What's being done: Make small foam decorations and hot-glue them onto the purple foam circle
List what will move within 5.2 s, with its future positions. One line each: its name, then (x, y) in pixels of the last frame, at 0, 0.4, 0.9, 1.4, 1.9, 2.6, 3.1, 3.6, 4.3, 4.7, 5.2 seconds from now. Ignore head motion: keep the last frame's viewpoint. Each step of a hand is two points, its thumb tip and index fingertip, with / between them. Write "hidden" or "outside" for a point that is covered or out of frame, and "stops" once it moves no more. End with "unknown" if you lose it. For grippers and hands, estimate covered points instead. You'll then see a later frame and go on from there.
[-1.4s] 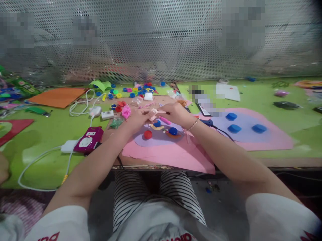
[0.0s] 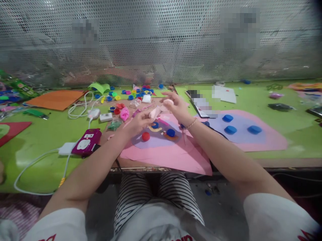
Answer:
pale pink foam clay lump: (154, 112) (155, 117) (156, 117) (154, 115) (154, 109) (153, 116) (153, 108) (154, 115) (153, 112) (148, 111) (154, 113)
left hand: (156, 121)/(158, 116) (159, 126)/(160, 120) (159, 117)/(161, 118) (155, 117)/(154, 112) (149, 111)/(148, 108) (156, 119)/(155, 115) (149, 108)/(148, 108) (144, 102)/(155, 107) (152, 110)/(154, 110) (141, 104)/(147, 106) (157, 119)/(159, 114)
right hand: (161, 103)/(160, 96) (156, 122)/(148, 114) (155, 118)/(157, 122) (150, 123)/(144, 109) (161, 103)/(160, 101) (152, 120)/(145, 111) (162, 103)/(162, 100) (149, 122)/(147, 106) (153, 112)/(150, 109) (163, 105)/(164, 95) (156, 117)/(153, 115)

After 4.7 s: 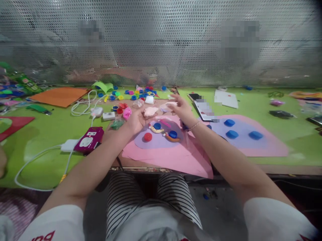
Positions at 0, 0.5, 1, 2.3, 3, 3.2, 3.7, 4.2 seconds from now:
pale pink foam clay lump: (151, 111) (158, 114) (158, 117) (162, 108) (158, 114) (158, 111) (158, 118) (156, 116)
left hand: (145, 104)/(151, 107) (160, 120)/(162, 115) (161, 126)/(161, 121) (155, 109)/(157, 113) (157, 113)/(157, 115) (155, 111)/(154, 114) (159, 117)/(160, 114) (158, 114)/(159, 117)
right hand: (166, 106)/(168, 96) (159, 118)/(156, 116) (157, 120)/(152, 118) (171, 97)/(170, 101) (154, 118)/(151, 113) (159, 110)/(158, 109) (154, 122)/(149, 109) (155, 115)/(154, 115)

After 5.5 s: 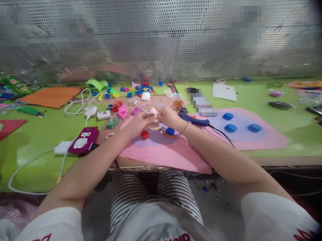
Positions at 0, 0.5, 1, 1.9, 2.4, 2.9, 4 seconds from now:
pale pink foam clay lump: (153, 112) (150, 113) (148, 111) (143, 106) (141, 113) (140, 109) (141, 113)
orange-brown clay in clear plastic bag: (178, 104) (178, 104) (177, 104) (176, 104) (169, 101) (159, 104) (150, 111)
left hand: (159, 118)/(158, 118) (152, 110)/(155, 110) unknown

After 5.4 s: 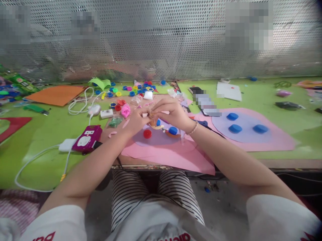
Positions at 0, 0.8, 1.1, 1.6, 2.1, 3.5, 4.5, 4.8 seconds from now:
pale pink foam clay lump: (145, 115) (142, 111) (144, 112) (145, 114) (141, 112) stops
orange-brown clay in clear plastic bag: (153, 118) (153, 112) (152, 114) (152, 120) (150, 117) (151, 116) (153, 114) (158, 112)
left hand: (158, 116)/(155, 119) (154, 108)/(153, 114) (155, 109)/(153, 115) (156, 113)/(154, 117) (154, 110)/(151, 113) (154, 109)/(152, 113) (152, 106)/(150, 107) (145, 108)/(144, 106)
right hand: (153, 114)/(152, 116) (159, 103)/(159, 105) (157, 107)/(152, 106) (155, 113)/(154, 118) (155, 105)/(156, 110) (156, 113)/(149, 111) (156, 112)/(152, 108) (166, 101)/(166, 102)

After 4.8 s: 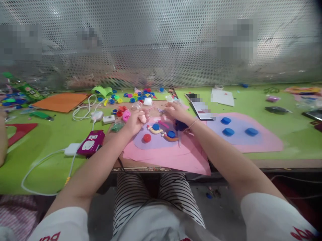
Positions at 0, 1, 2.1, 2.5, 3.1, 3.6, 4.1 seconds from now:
pale pink foam clay lump: (142, 118) (156, 123) (156, 117) (158, 111) (153, 118) (158, 111) (158, 121)
orange-brown clay in clear plastic bag: (157, 117) (174, 111) stops
left hand: (146, 114)/(145, 112) (157, 119)/(158, 118) (156, 118)/(154, 117) (152, 116)/(151, 114) (159, 123)/(156, 115) (153, 111)/(149, 113) (160, 124)/(161, 117)
right hand: (165, 107)/(165, 108) (153, 122)/(150, 116) (156, 116)/(155, 115) (164, 107)/(164, 102) (152, 128)/(147, 112) (166, 105)/(165, 103) (154, 126)/(150, 113)

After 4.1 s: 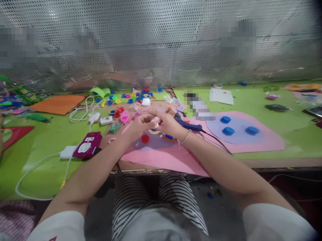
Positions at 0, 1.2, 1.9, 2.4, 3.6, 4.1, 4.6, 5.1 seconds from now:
pale pink foam clay lump: (155, 121) (156, 115) (153, 117) (154, 120) (158, 109) (154, 122) (157, 110) (155, 124)
left hand: (158, 124)/(158, 117) (151, 112)/(155, 110) (152, 116)/(149, 116) (153, 116)/(152, 118) (148, 112)/(150, 113) (158, 122)/(158, 121) (149, 113)/(153, 114) (155, 118)/(158, 120)
right hand: (152, 126)/(147, 114) (152, 120)/(152, 104) (159, 110)/(159, 111) (149, 125)/(146, 110) (166, 104)/(167, 93) (151, 124)/(146, 118) (164, 106)/(162, 102) (148, 128)/(147, 122)

